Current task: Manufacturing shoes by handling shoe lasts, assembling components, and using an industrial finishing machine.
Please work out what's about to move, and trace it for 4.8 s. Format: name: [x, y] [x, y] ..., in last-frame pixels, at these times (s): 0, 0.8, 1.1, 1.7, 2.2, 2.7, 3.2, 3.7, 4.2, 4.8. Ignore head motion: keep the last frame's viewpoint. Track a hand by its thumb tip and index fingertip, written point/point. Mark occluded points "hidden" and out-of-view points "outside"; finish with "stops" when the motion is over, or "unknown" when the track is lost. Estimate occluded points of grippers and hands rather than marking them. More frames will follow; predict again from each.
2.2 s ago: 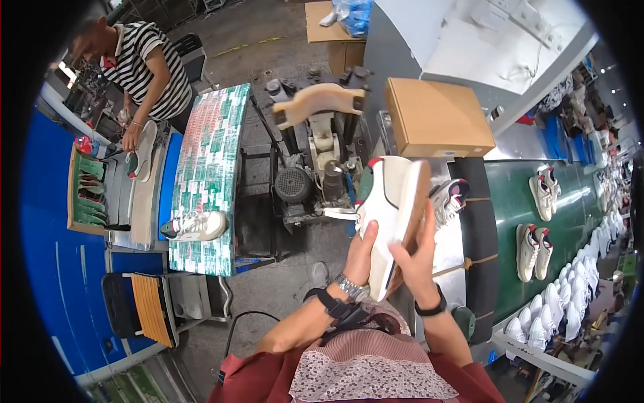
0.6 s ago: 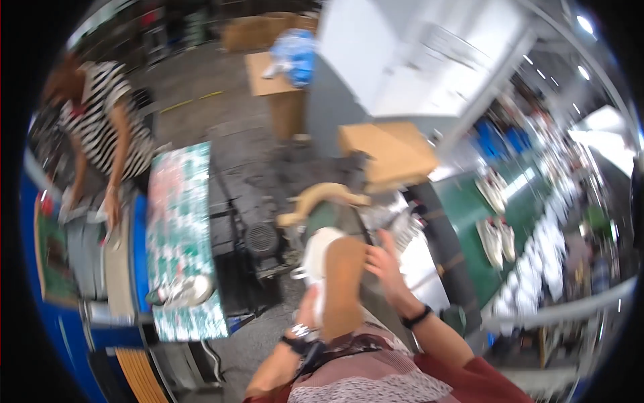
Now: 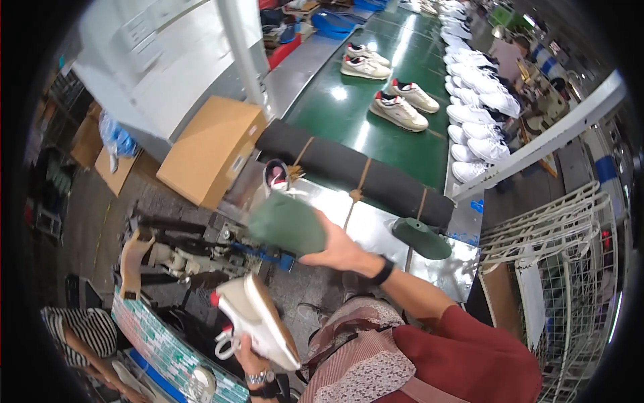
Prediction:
white sneaker with red heel: [257, 322] [309, 191] [345, 113] [343, 90] stops
white sneaker with red heel: [277, 179] [281, 216] [334, 141] [343, 109] stops
green shoe last: [287, 225] [409, 235] [413, 248] [407, 243] [449, 322] [438, 316] hidden hidden hidden hidden
green shoe last: [423, 239] [423, 239] [417, 264] [418, 268] [445, 338] [438, 326] hidden hidden hidden hidden
white sneaker with red heel: [201, 386] [201, 386] [201, 386] [201, 386] [201, 386] [201, 386] [201, 386] [201, 386] [227, 394] [231, 394]
white sneaker with red heel: [131, 387] [131, 387] [131, 387] [131, 387] [131, 387] [131, 387] [131, 387] [131, 387] [178, 385] [314, 253]
green shoe last: [124, 401] [124, 401] [124, 401] [124, 401] [124, 401] [124, 401] [124, 401] [124, 401] outside [307, 233]
left hand: [244, 336]/[241, 323] [287, 182]/[276, 183] [315, 108]/[308, 116] [397, 245]/[392, 244] [437, 344]/[433, 322] [434, 320]/[440, 307] [406, 337]/[405, 329] [231, 397]/[206, 392] outside/[219, 402] outside
right hand: [307, 261]/[308, 210] [397, 246]/[402, 229] [394, 259]/[416, 270] [397, 275]/[417, 276] [437, 348]/[436, 339] [445, 322]/[446, 321] [431, 316]/[434, 316] [337, 345]/[331, 331] [192, 382]/[172, 373] [326, 246]/[333, 226]

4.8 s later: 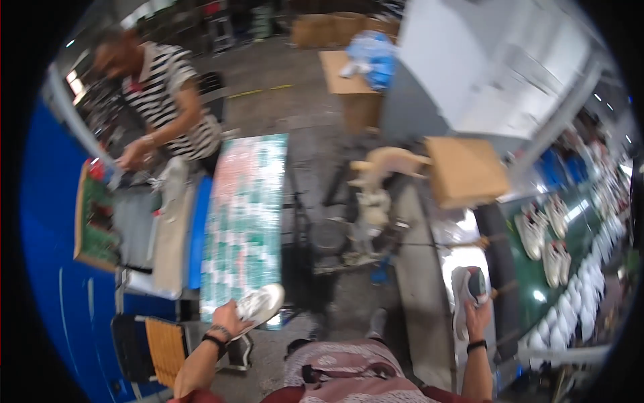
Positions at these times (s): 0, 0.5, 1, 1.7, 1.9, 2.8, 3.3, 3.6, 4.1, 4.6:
white sneaker with red heel: [256, 306] [453, 297] [427, 237] [419, 241] [426, 236] [372, 312] [484, 256] [476, 255] stops
white sneaker with red heel: [467, 300] [497, 298] [497, 298] [497, 298] [497, 298] [497, 298] [497, 298] [488, 301] [451, 261] [416, 243]
green shoe last: hidden [429, 274] hidden hidden hidden [500, 271] [494, 338] [491, 340] [522, 326] [522, 326]
green shoe last: [474, 285] [498, 286] [498, 286] [498, 286] [498, 286] [498, 286] [498, 286] [484, 282] [420, 231] hidden
left hand: [255, 325]/[239, 309] [419, 307]/[442, 291] [416, 268]/[405, 234] [403, 248]/[428, 246] [408, 247]/[426, 246] [373, 322]/[356, 299] [472, 299]/[471, 277] [484, 305]/[473, 297] [420, 248]/[431, 246] [386, 238]/[407, 232]
right hand: [465, 303]/[478, 297] [457, 283]/[433, 276] [428, 231]/[445, 192] [421, 247]/[439, 206] [421, 251]/[448, 211] [447, 286]/[442, 248] [480, 352]/[497, 345] [490, 347]/[502, 341] [451, 253]/[466, 220] [394, 238]/[417, 190]

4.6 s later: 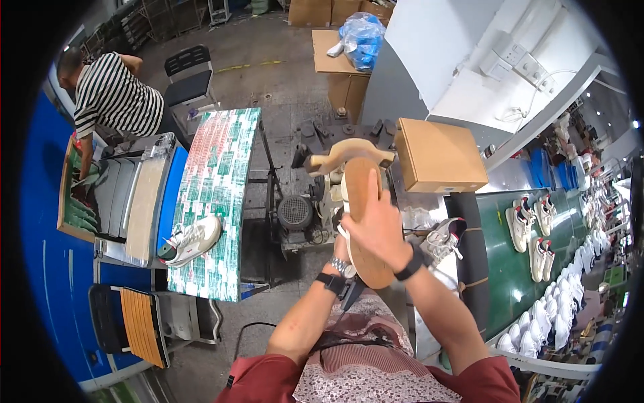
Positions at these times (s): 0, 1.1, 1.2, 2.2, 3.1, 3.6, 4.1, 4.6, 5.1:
white sneaker with red heel: [443, 240] [443, 240] [443, 240] [400, 246] [508, 240] stops
white sneaker with red heel: [366, 222] [343, 305] [335, 313] [423, 256] [520, 230] stops
green shoe last: [479, 328] [479, 328] [479, 328] [479, 328] [431, 386] outside hidden hidden hidden
green shoe last: hidden [369, 217] [362, 216] [465, 335] [435, 368] outside hidden hidden hidden
white sneaker with red heel: [192, 241] [192, 241] [192, 241] hidden hidden hidden hidden [196, 244] [266, 280]
left hand: [344, 216]/[367, 212] [322, 299]/[330, 293] [312, 304]/[320, 300] [429, 248]/[427, 237] [420, 366]/[427, 355] outside [344, 398]/[357, 393] [198, 251]/[189, 225] [246, 290]/[245, 270]
right hand: [346, 215]/[374, 167] [391, 219]/[369, 219] [381, 213]/[359, 214] [446, 324]/[455, 322] [402, 375]/[402, 370] outside outside [341, 359]/[346, 351] [337, 310]/[321, 312]

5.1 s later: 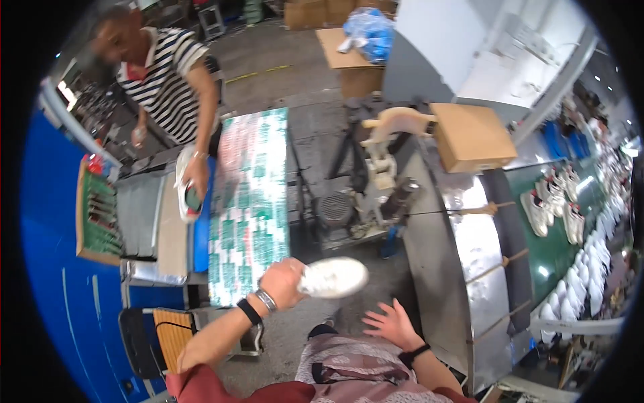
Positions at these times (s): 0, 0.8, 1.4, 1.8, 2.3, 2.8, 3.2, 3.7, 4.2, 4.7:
white sneaker with red heel: [327, 278] [438, 196] [438, 203] [440, 189] [388, 266] [455, 241] [493, 246] stops
green shoe last: hidden hidden hidden hidden [412, 198] [527, 240] [503, 288] stops
white sneaker with red heel: [188, 183] [188, 183] [188, 183] [188, 183] [188, 183] [188, 183] [188, 183] [238, 219] [434, 246] [455, 195]
green shoe last: [192, 198] [192, 198] [192, 198] [192, 198] [192, 198] [192, 198] [192, 198] [252, 189] [335, 179] [419, 172]
left hand: [303, 293]/[300, 272] [427, 238]/[411, 201] [396, 215]/[416, 217] [422, 252]/[420, 246] [349, 293]/[349, 269] [445, 261]/[432, 250] [472, 256]/[478, 244] [236, 247]/[218, 231] [382, 273]/[392, 249] [427, 224]/[423, 183]
right hand: [395, 300]/[377, 305] [433, 194]/[447, 146] [418, 214]/[436, 164] [413, 216]/[441, 168] [430, 196]/[396, 200] [512, 248]/[492, 248] [495, 294]/[501, 293] [488, 313]/[500, 304] [446, 244]/[413, 254] [447, 194]/[459, 157]

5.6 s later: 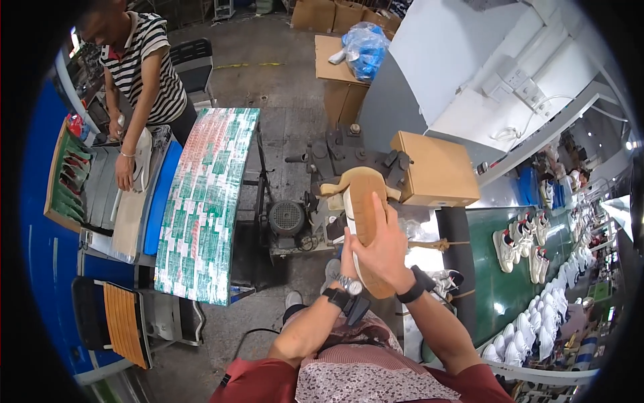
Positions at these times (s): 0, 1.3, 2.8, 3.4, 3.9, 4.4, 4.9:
white sneaker with red heel: [446, 281] [446, 281] [484, 263] [495, 251] stops
green shoe last: [440, 326] [440, 326] [436, 356] [413, 383] outside hidden hidden
white sneaker with red heel: [369, 232] [409, 308] [504, 263] [511, 256] stops
green shoe last: hidden [481, 293] [428, 339] [418, 368] outside hidden hidden
left hand: [347, 230]/[373, 227] [400, 311]/[399, 285] [505, 251]/[503, 238] [404, 369]/[411, 354] outside outside [259, 380]/[258, 367]
right hand: [354, 238]/[380, 193] [459, 309]/[485, 301] [411, 351]/[426, 356] [396, 380]/[399, 378] outside outside [343, 402]/[346, 399]

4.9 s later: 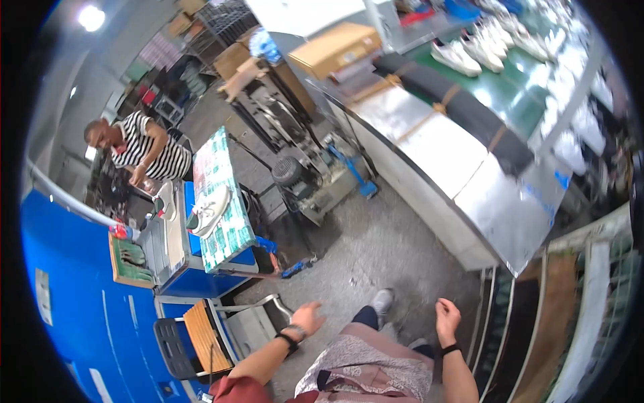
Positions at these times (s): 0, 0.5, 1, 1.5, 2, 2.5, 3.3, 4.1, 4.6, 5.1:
white sneaker with red heel: [209, 213] [208, 197] [219, 203] [265, 160] [265, 94] [276, 86] [276, 96] [280, 153] [335, 107] [389, 95]
green shoe last: [192, 222] hidden hidden hidden [219, 96] [243, 88] hidden [258, 92] [341, 53] [452, 143]
left hand: [324, 318]/[319, 304] [216, 223]/[201, 202] [231, 228]/[219, 224] [280, 191]/[264, 188] [283, 126]/[276, 112] [296, 110]/[270, 87] [288, 111]/[309, 98] [280, 194]/[293, 186] [345, 146]/[326, 146] [344, 137]/[333, 123]
right hand: [438, 305]/[441, 300] [294, 125]/[301, 108] [296, 130]/[300, 119] [290, 137]/[298, 120] [300, 115]/[300, 132] [285, 83]/[290, 63] [279, 97]/[272, 68] [297, 85]/[282, 107] [374, 76]/[361, 92] [461, 156]/[474, 148]

